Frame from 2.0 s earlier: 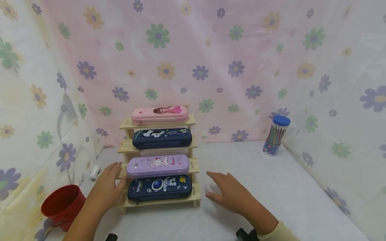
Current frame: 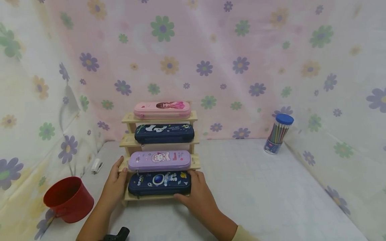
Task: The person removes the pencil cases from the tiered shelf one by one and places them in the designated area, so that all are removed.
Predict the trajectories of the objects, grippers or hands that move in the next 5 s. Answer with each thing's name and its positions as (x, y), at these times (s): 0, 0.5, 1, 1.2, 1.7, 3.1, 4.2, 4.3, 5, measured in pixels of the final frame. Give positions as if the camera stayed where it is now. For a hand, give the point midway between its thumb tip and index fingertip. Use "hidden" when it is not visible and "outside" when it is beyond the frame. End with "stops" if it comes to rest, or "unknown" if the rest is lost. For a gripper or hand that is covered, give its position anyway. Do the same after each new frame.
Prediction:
navy astronaut pencil case: (160, 182) (160, 183) (162, 183) (163, 183) (164, 185) (173, 178) (196, 165) (198, 163) (210, 157)
right hand: (184, 183) (185, 183) (186, 182) (186, 183) (187, 183) (200, 175) (222, 165) (224, 164) (235, 157)

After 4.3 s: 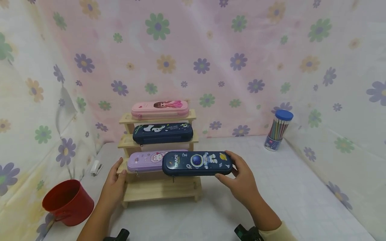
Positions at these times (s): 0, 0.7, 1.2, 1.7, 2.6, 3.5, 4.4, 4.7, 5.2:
navy astronaut pencil case: (197, 163) (209, 156) (218, 152) (224, 152) (231, 150) hidden (231, 151) stops
right hand: (223, 162) (234, 155) (242, 153) (246, 154) (251, 149) unknown

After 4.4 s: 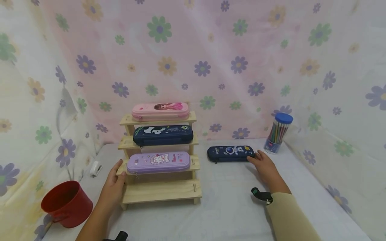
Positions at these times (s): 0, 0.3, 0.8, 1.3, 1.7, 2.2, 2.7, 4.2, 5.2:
right hand: (258, 153) (263, 155) (247, 155) (225, 156) (216, 157) (205, 159) (193, 158) (178, 162) (181, 163)

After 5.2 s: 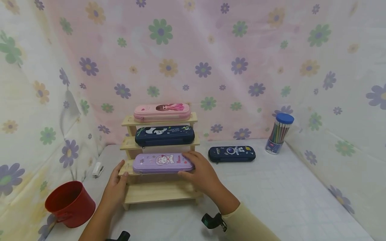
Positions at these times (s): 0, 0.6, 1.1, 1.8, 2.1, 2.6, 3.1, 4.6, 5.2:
purple cartoon pencil case: (163, 163) (170, 163) (179, 163) (191, 164) (198, 162) (212, 162) (224, 163) (237, 169) (237, 168)
right hand: (183, 163) (189, 163) (198, 164) (211, 165) (218, 164) (231, 164) (243, 165) (254, 170) (256, 169)

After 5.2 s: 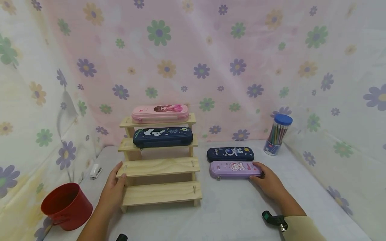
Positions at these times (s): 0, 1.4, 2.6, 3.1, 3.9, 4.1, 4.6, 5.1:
right hand: (254, 170) (229, 174) (196, 156) (188, 143) (182, 135) (182, 136) (182, 138) (186, 142)

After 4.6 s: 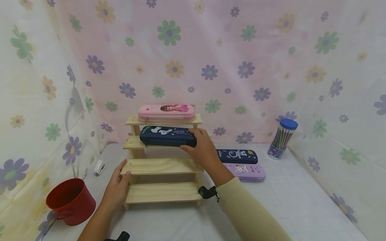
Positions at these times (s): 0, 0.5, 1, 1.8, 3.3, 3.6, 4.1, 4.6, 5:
navy panda pencil case: (169, 136) (172, 141) (178, 146) (194, 157) (221, 166) (227, 168) (239, 174) (242, 181) (245, 185)
right hand: (188, 138) (191, 143) (199, 147) (215, 159) (241, 169) (248, 170) (258, 174) (260, 181) (263, 185)

